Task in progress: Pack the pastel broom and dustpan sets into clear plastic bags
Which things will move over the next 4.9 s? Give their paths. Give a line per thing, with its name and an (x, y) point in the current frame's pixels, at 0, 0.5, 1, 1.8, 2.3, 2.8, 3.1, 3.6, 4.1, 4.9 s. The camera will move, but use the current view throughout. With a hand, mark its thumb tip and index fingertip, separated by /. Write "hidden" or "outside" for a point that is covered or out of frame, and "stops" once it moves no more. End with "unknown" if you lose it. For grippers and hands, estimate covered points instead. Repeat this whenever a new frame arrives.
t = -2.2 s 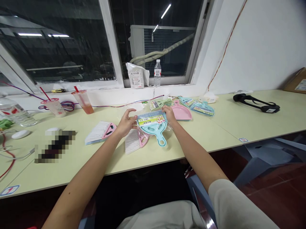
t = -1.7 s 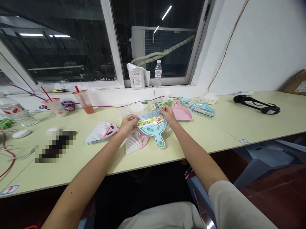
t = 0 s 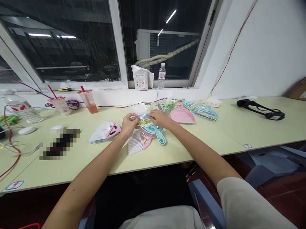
bagged blue broom and dustpan set: (152, 127) (152, 122) (153, 122) (153, 122) (152, 122) (152, 120) (152, 120) (152, 118) (148, 113) (156, 110)
left hand: (141, 119)/(137, 116) (140, 117)/(136, 115) (140, 117)/(136, 115) (141, 117)/(136, 115) (141, 117)/(137, 115) (140, 116)/(136, 114) (140, 116)/(136, 114) (139, 116)/(135, 114) (134, 112)/(130, 113) (136, 115)/(131, 111)
right hand: (151, 117)/(151, 120) (161, 111)/(162, 113) (163, 111)/(163, 113) (159, 113)/(161, 114) (152, 114)/(158, 114) (158, 109)/(160, 113) (159, 110)/(163, 113) (156, 106)/(161, 112) (156, 113)/(161, 111) (167, 117)/(166, 113)

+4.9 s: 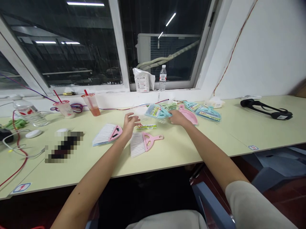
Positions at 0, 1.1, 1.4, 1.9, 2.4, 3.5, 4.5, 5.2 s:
bagged blue broom and dustpan set: (158, 112) (144, 119) (144, 120) (144, 120) (145, 120) (184, 116) (170, 120) (172, 119)
pink dustpan: (188, 116) (184, 117) (183, 117) (182, 135) (179, 138) (179, 138) (179, 138) (178, 141)
stack of pastel dustpans: (189, 118) (184, 119) (183, 119) (182, 137) (179, 140) (179, 140) (179, 140) (178, 143)
left hand: (138, 118)/(133, 114) (134, 118)/(136, 116) (133, 118)/(137, 116) (134, 118)/(137, 116) (135, 117)/(139, 116) (168, 138)/(170, 137) (166, 140)/(170, 139) (158, 139)/(155, 141)
right hand: (169, 119)/(168, 115) (187, 110)/(190, 108) (187, 116)/(187, 113) (184, 129)/(182, 126) (179, 118)/(177, 110) (198, 117)/(191, 111) (182, 121)/(175, 116) (176, 129)/(176, 131)

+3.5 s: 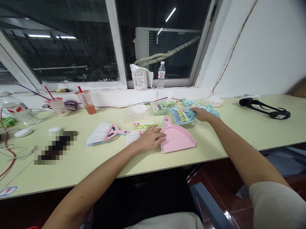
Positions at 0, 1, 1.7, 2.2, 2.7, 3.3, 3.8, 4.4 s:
bagged blue broom and dustpan set: (182, 115) (168, 119) stops
pink hand broom: (134, 137) (134, 137) (141, 144) (139, 143) (131, 134) (133, 126) (139, 128) (142, 126)
pink dustpan: (177, 137) (177, 137) (175, 142) (171, 142) (154, 141) (146, 129) (143, 130) (141, 130)
stack of pastel dustpans: (177, 139) (177, 139) (175, 144) (171, 144) (155, 143) stops
left hand: (165, 138)/(167, 136) (163, 140)/(167, 139) (155, 139)/(152, 140) (150, 128)/(150, 129) (138, 115)/(136, 117) (131, 105)/(129, 108) (139, 109)/(134, 107) (140, 115)/(138, 119)
right hand: (196, 116)/(189, 110) (180, 120)/(173, 114) (174, 129)/(174, 131) (171, 128)/(169, 130) (160, 127)/(163, 133) (141, 110)/(144, 116) (140, 116)/(142, 119) (143, 113)/(146, 116)

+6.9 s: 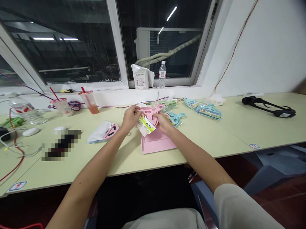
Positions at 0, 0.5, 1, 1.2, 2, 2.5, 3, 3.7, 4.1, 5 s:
pink hand broom: (149, 118) (148, 119) (148, 116) (150, 114) (153, 113) (162, 105) (163, 106) (147, 115) (147, 116) (142, 111)
pink dustpan: (150, 117) (149, 118) (149, 117) (151, 115) (154, 114) (162, 107) (163, 107) (147, 116) (147, 116) (141, 113)
yellow-green label card: (147, 123) (143, 123) (143, 118) (146, 115) (148, 115) (157, 105) (158, 106) (141, 116) (143, 118) (137, 112)
left hand: (142, 112)/(141, 110) (139, 112)/(137, 110) (130, 110)/(131, 110) (129, 115)/(132, 115) (128, 110)/(127, 113) (124, 110)/(118, 114) unknown
right hand: (152, 115)/(155, 113) (151, 117)/(153, 115) (154, 115)/(155, 113) (157, 113)/(159, 112) (159, 112)/(161, 111) (168, 107)/(169, 106) (168, 107)/(169, 104) (153, 115)/(154, 111) (151, 116)/(152, 112) (168, 112)/(171, 114)

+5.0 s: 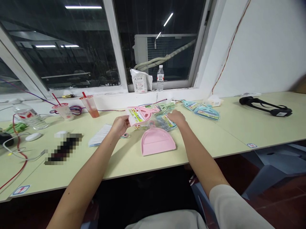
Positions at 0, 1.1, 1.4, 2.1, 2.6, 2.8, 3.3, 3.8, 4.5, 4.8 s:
pink hand broom: (142, 114) (140, 115) (138, 116) (135, 117) (135, 116) (135, 116) (141, 117) (143, 117) (146, 117) (147, 116)
pink dustpan: (141, 115) (139, 117) (137, 117) (134, 118) (134, 117) (134, 118) (140, 118) (142, 118) (145, 119) (146, 118)
yellow-green label card: (136, 115) (134, 117) (132, 117) (129, 118) (129, 117) (130, 118) (136, 118) (138, 117) (141, 118) (142, 117)
clear plastic bag: (164, 111) (163, 116) (161, 109) (161, 113) (161, 111) (161, 112) (157, 115) (154, 116) (153, 119) (150, 118)
left hand: (130, 117)/(133, 114) (129, 118)/(131, 115) (127, 118)/(129, 114) (124, 118)/(125, 116) (124, 118)/(125, 115) (125, 118)/(126, 116) (129, 118)/(132, 116) (131, 119)/(134, 117) (134, 119)/(137, 118) (135, 119)/(135, 118)
right hand: (167, 114)/(169, 116) (163, 116)/(166, 116) (170, 108)/(171, 109) (168, 112)/(169, 109) (167, 115)/(165, 106) (166, 114)/(163, 106) (162, 115)/(160, 110) (159, 115)/(158, 111) (158, 113)/(156, 113) (159, 108)/(156, 114)

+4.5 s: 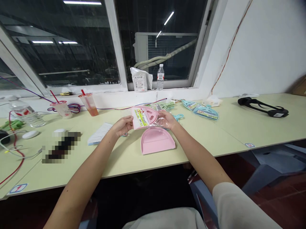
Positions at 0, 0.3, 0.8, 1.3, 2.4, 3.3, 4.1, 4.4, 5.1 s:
pink hand broom: (146, 116) (147, 115) (147, 114) (145, 113) (151, 130) (152, 129) stops
pink dustpan: (145, 118) (146, 117) (146, 115) (144, 114) (150, 128) (150, 128) (150, 127) stops
yellow-green label card: (141, 117) (141, 116) (142, 115) (139, 113) (147, 124) (148, 123) stops
clear plastic bag: (153, 118) (150, 117) (146, 116) (144, 115) (148, 130) (149, 129) (149, 128) stops
left hand: (134, 118)/(137, 116) (135, 117)/(135, 117) (131, 115)/(128, 114) (128, 112)/(128, 112) (136, 119)/(135, 116) (137, 117)/(138, 115) (134, 114)/(135, 112) (136, 116)/(137, 117) (137, 120)/(139, 117)

